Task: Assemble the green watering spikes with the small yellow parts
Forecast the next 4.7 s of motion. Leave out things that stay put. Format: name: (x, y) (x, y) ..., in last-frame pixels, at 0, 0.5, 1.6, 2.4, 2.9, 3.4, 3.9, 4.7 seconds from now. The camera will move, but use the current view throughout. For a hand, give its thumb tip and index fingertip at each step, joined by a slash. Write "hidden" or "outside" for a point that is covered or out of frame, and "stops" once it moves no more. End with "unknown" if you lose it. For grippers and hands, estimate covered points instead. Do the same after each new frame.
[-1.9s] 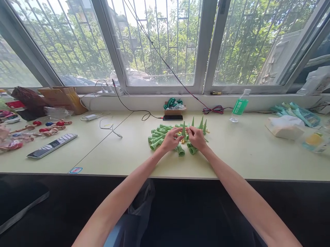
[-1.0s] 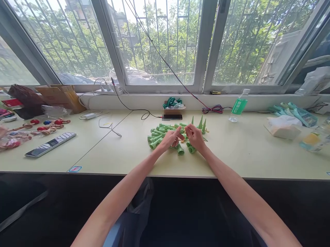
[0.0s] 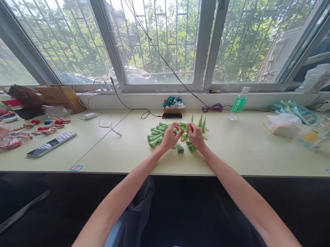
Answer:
left hand: (185, 131)/(181, 128) (182, 125)/(183, 135) (179, 124)/(179, 134) (187, 133)/(182, 131) (184, 128)/(182, 125) (180, 124)/(183, 138) (185, 132)/(184, 137) (183, 128)/(181, 128)

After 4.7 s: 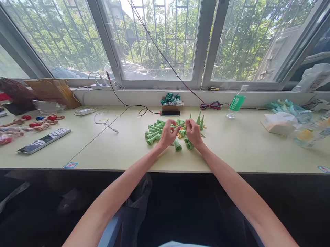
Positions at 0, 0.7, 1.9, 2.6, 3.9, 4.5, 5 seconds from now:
green watering spike: (179, 127) (182, 133) (180, 131) (180, 126) (179, 125) (179, 125) (175, 125)
left hand: (181, 126)/(179, 125) (184, 130)/(180, 134) (181, 125)/(179, 133) (184, 131)/(182, 135) (180, 128)/(179, 133) (180, 129)/(179, 134) (177, 127)/(177, 129)
right hand: (186, 120)/(187, 127) (184, 123)/(186, 130) (182, 124)/(185, 131) (183, 124)/(187, 131) (177, 128)/(183, 132) (178, 128)/(182, 132) (183, 126)/(183, 127)

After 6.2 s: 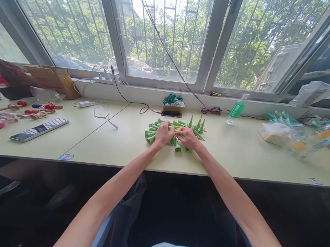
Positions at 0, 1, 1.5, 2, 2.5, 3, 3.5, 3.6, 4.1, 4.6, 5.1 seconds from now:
small yellow valve part: hidden hidden hidden (177, 136) (177, 136) (180, 128) stops
left hand: (173, 127)/(172, 127) (172, 125)/(171, 128) (172, 125)/(171, 128) (172, 125)/(172, 128) (174, 125)/(173, 128) (181, 129)/(180, 132) (179, 127)/(178, 131) (179, 126)/(178, 131) (178, 127)/(178, 128) (181, 130)/(181, 130) (179, 128)/(181, 129)
right hand: (177, 135)/(174, 137) (178, 136)/(175, 137) (176, 137)/(177, 139) (176, 138)/(177, 139) (178, 135)/(179, 138) (181, 127)/(181, 129) (179, 127)/(179, 130) (178, 128)/(179, 130) (180, 127)/(178, 129) stops

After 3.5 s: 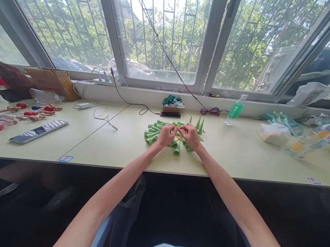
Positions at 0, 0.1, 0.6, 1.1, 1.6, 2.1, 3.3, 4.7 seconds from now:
green watering spike: (172, 132) (172, 132) (172, 131) (174, 131) (174, 131) (174, 131) (181, 134) (178, 136)
left hand: (178, 128)/(177, 132) (178, 127)/(177, 132) (178, 128)/(178, 129) (180, 131)/(180, 131) (179, 129)/(180, 130) (177, 127)/(179, 129) (179, 132)/(174, 140) (179, 129)/(176, 135)

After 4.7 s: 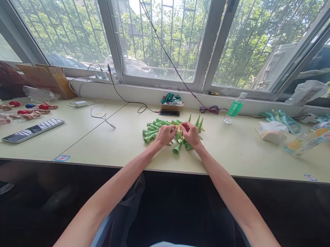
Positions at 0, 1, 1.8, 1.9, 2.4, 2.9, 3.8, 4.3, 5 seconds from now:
green watering spike: (177, 134) (178, 124) (174, 123) (171, 123) (169, 122) (170, 123) (171, 123) stops
left hand: (178, 128)/(175, 134) (180, 132)/(183, 126) (178, 129)/(180, 124) (176, 128)/(177, 122) (173, 127)/(175, 121) (173, 128)/(176, 121) (174, 129)/(178, 124) stops

